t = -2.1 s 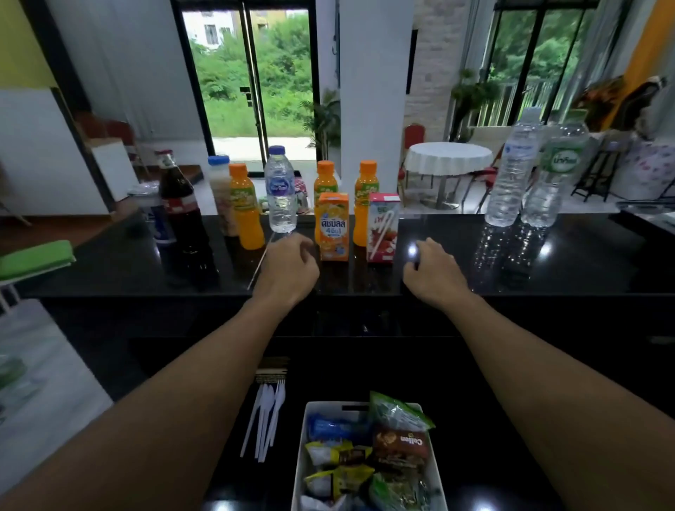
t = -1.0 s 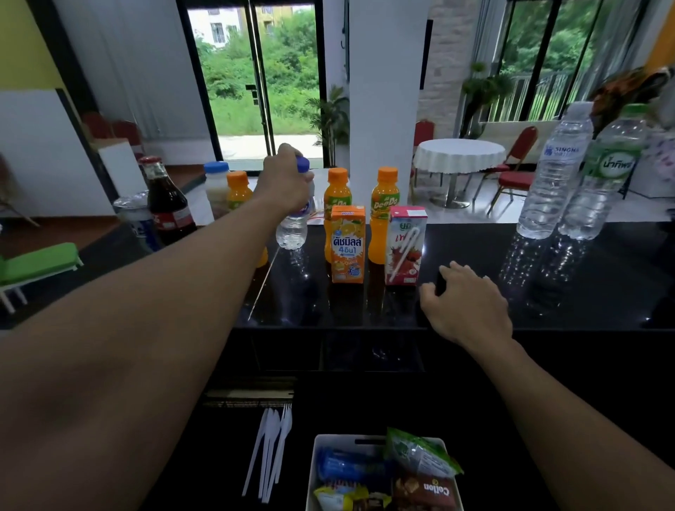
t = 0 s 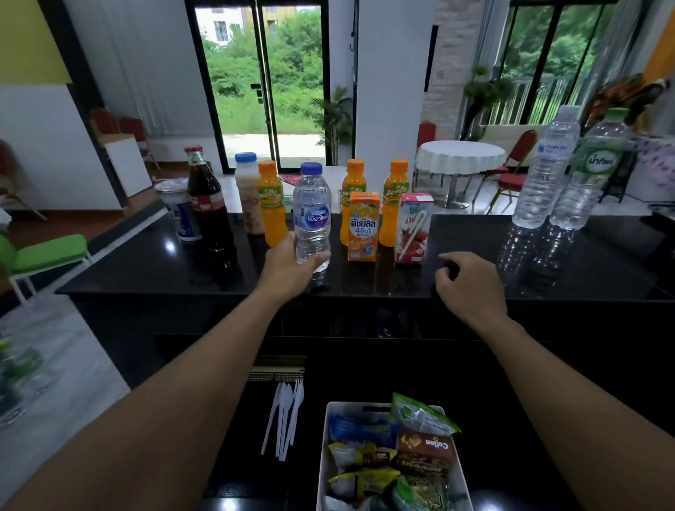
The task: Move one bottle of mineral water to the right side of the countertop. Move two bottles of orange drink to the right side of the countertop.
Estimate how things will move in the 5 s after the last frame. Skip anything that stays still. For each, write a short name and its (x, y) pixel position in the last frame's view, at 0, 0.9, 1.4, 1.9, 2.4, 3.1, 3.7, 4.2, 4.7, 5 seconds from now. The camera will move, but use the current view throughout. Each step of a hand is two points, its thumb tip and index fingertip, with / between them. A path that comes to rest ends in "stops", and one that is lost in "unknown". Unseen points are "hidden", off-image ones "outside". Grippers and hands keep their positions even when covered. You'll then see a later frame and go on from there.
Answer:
small blue-capped water bottle: (312, 218) (579, 200) (534, 184) (514, 188) (505, 185) stops
orange drink bottle: (352, 186) (352, 186) (352, 186) (352, 186) (352, 186) (352, 186) (352, 186) (352, 186) (361, 187) (404, 182)
orange drink bottle: (393, 198) (393, 198) (393, 198) (393, 198) (393, 198) (393, 198) (393, 198) (393, 198) (413, 184) (480, 194)
left hand: (330, 254)/(312, 240) (488, 263)/(475, 259) (471, 255)/(463, 247) (469, 251)/(463, 234) (469, 251)/(463, 234) (467, 257)/(464, 249) (345, 267)/(360, 264) (339, 169)/(336, 147) (375, 171)/(355, 166) (425, 157)/(407, 152)
right hand: (443, 270)/(440, 260) (546, 202)/(578, 180) (510, 186)/(533, 173) (489, 218)/(517, 210) (485, 215)/(508, 204) (520, 248)/(509, 239) (463, 221)/(448, 217) (399, 167)/(412, 151) (405, 168)/(421, 174) (477, 162)/(492, 169)

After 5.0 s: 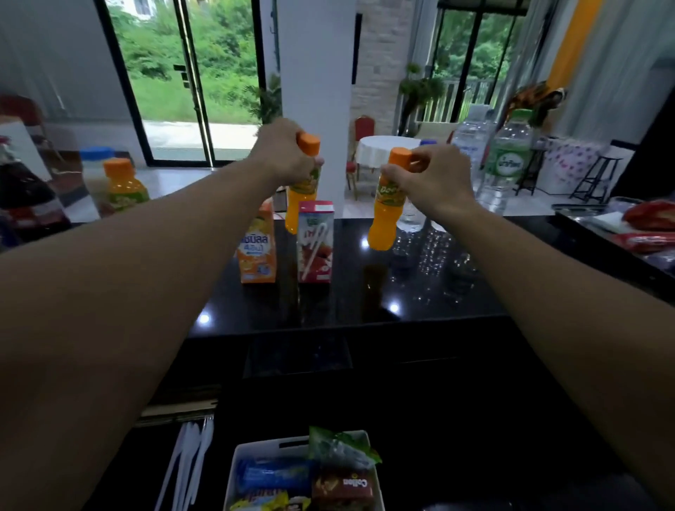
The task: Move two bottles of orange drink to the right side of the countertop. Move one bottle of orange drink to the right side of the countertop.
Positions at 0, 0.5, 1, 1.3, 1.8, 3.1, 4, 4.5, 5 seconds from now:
orange drink bottle: (302, 188) (398, 219) (393, 213) (392, 196) (389, 189) (383, 187) stops
orange drink bottle: (388, 200) (461, 222) (456, 219) (455, 218) (454, 217) (404, 199) (396, 201) stops
orange drink bottle: (124, 188) (124, 188) (124, 188) (124, 188) (124, 188) (124, 188) (124, 188) (124, 188) (134, 216)
left hand: (325, 157)/(306, 151) (417, 183)/(400, 187) (410, 250)/(382, 230) (403, 220)/(382, 209) (400, 217)/(377, 213) (371, 261)/(357, 246) (378, 265)/(371, 262) (298, 313)/(304, 304) (157, 257)/(118, 242)
right hand: (381, 165)/(398, 172) (461, 185)/(469, 188) (436, 250)/(457, 234) (436, 249)/(453, 234) (437, 249)/(452, 232) (385, 224)/(404, 215) (439, 269)/(436, 238) (385, 280)/(372, 248) (355, 275)/(359, 252)

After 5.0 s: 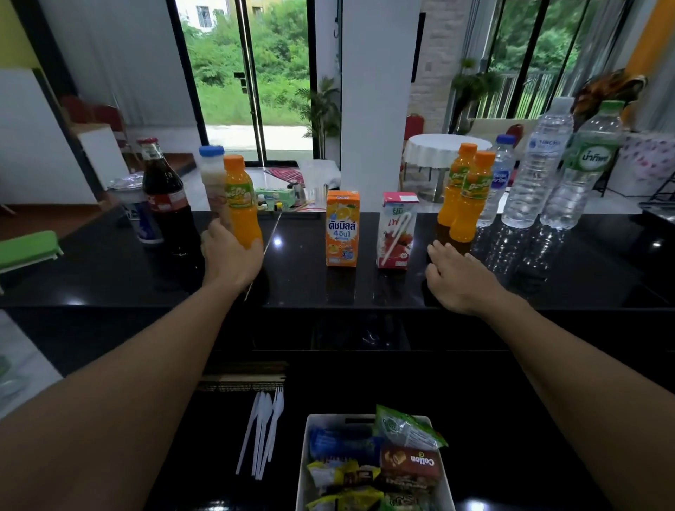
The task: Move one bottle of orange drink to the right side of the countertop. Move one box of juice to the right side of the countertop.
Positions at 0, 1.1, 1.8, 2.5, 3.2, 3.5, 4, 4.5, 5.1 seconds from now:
orange drink bottle: (242, 203) (368, 242) (503, 213) (487, 209) stops
pink and white juice box: (397, 231) (397, 231) (397, 231) (397, 231) (397, 231) (401, 211) (419, 191) stops
left hand: (258, 239)/(226, 226) (379, 271)/(362, 245) (309, 268)/(307, 247) (307, 260)/(305, 241) (308, 254)/(306, 236) (309, 253)/(308, 238) (307, 248)/(308, 230) stops
right hand: (429, 264)/(432, 243) (429, 251)/(435, 236) (496, 208)/(514, 186) (466, 237)/(484, 229) (378, 227)/(412, 182) (389, 215)/(414, 181) (409, 191)/(434, 164) (406, 212)/(435, 165) (399, 220)/(435, 178)

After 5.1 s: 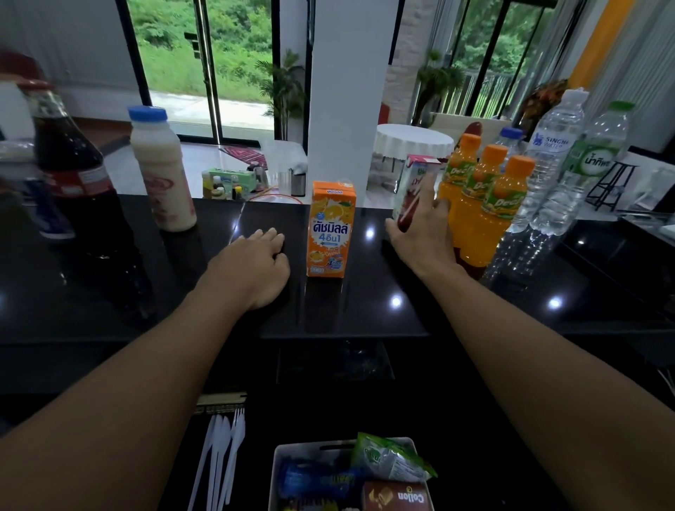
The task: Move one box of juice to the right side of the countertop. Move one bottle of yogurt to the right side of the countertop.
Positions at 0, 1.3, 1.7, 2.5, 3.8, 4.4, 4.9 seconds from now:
pink and white juice box: (412, 190) (409, 172) stops
orange juice box: (330, 230) (421, 197) (423, 202) stops
blue-capped yogurt bottle: (162, 170) (162, 170) (162, 170) (162, 170) (164, 167) (237, 172) (366, 164)
left hand: (281, 251)/(281, 229) (331, 261)/(312, 233) (330, 259)/(312, 231) (328, 259)/(312, 232) (192, 213)/(138, 187) (258, 208)/(229, 195) (375, 202)/(355, 184)
right hand: (390, 219)/(435, 172) (405, 202)/(439, 161) (407, 224)/(452, 169) (406, 229)/(457, 176) (369, 259)/(375, 239) (409, 270)/(411, 245) (408, 266)/(408, 247)

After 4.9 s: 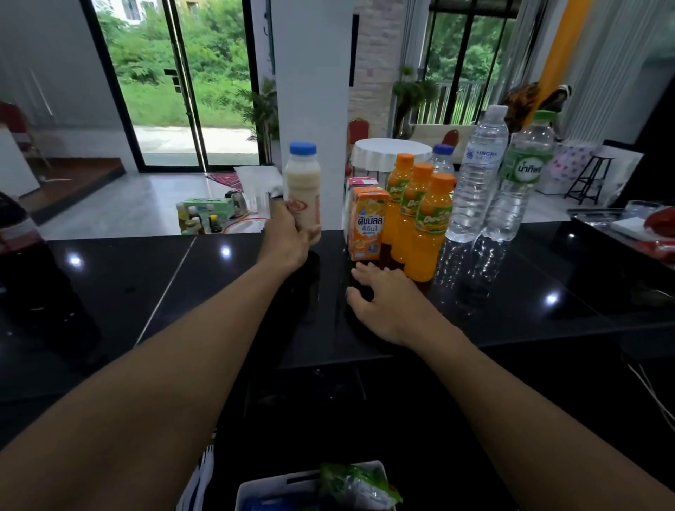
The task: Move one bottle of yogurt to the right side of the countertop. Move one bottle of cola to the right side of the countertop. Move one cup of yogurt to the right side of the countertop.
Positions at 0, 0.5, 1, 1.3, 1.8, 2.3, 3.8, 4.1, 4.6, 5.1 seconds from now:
blue-capped yogurt bottle: (303, 192) (317, 199) stops
glass cola bottle: (21, 248) (21, 248) (21, 248) (21, 248) (21, 248) (4, 237) (264, 193) (266, 194) (273, 196) (273, 196)
left hand: (317, 227)/(296, 211) (333, 234)/(308, 214) (316, 248)/(299, 229) (246, 285)/(237, 255) (36, 308)/(4, 298) (50, 279)/outside (286, 224)/(263, 216) (285, 244)/(260, 226) (271, 258)/(248, 239) (99, 304)/(80, 284)
right hand: (348, 288)/(353, 268) (350, 286)/(352, 268) (352, 285)/(353, 270) (352, 287)/(349, 265) (211, 316)/(228, 273) (213, 314)/(227, 281) (320, 285)/(322, 263) (320, 285)/(321, 263) (320, 286)/(321, 266) (200, 326)/(206, 282)

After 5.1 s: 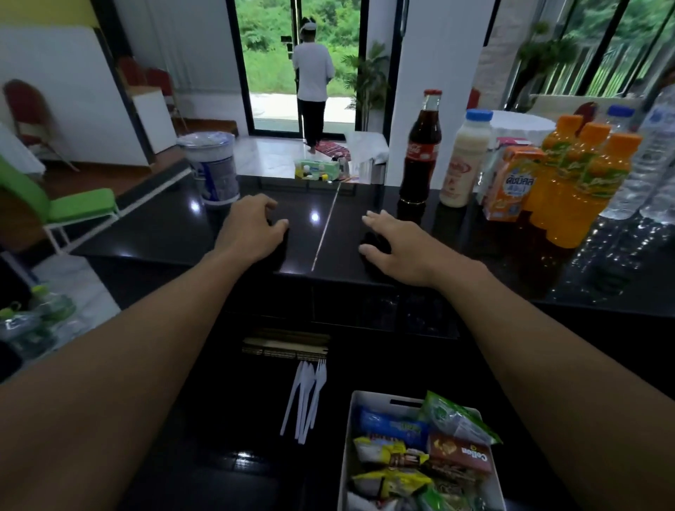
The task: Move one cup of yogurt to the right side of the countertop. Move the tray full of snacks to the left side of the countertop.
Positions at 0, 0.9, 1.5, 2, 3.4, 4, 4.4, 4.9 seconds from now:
white and blue yogurt cup: (212, 168) (225, 169) (349, 158) (370, 163) (379, 190) stops
white tray of snacks: (419, 461) (419, 461) (419, 461) (419, 461) (419, 461) outside outside outside
left hand: (288, 221)/(273, 205) (247, 188)/(209, 175) (370, 181)/(334, 161) (390, 191)/(355, 168) (385, 363)/(401, 330) (361, 489)/(344, 447) (344, 503)/(348, 483) outside
right hand: (363, 249)/(364, 217) (353, 246)/(356, 223) (416, 236)/(432, 217) (416, 234)/(429, 216) (484, 415)/(493, 359) outside/(510, 487) outside/(496, 493) outside

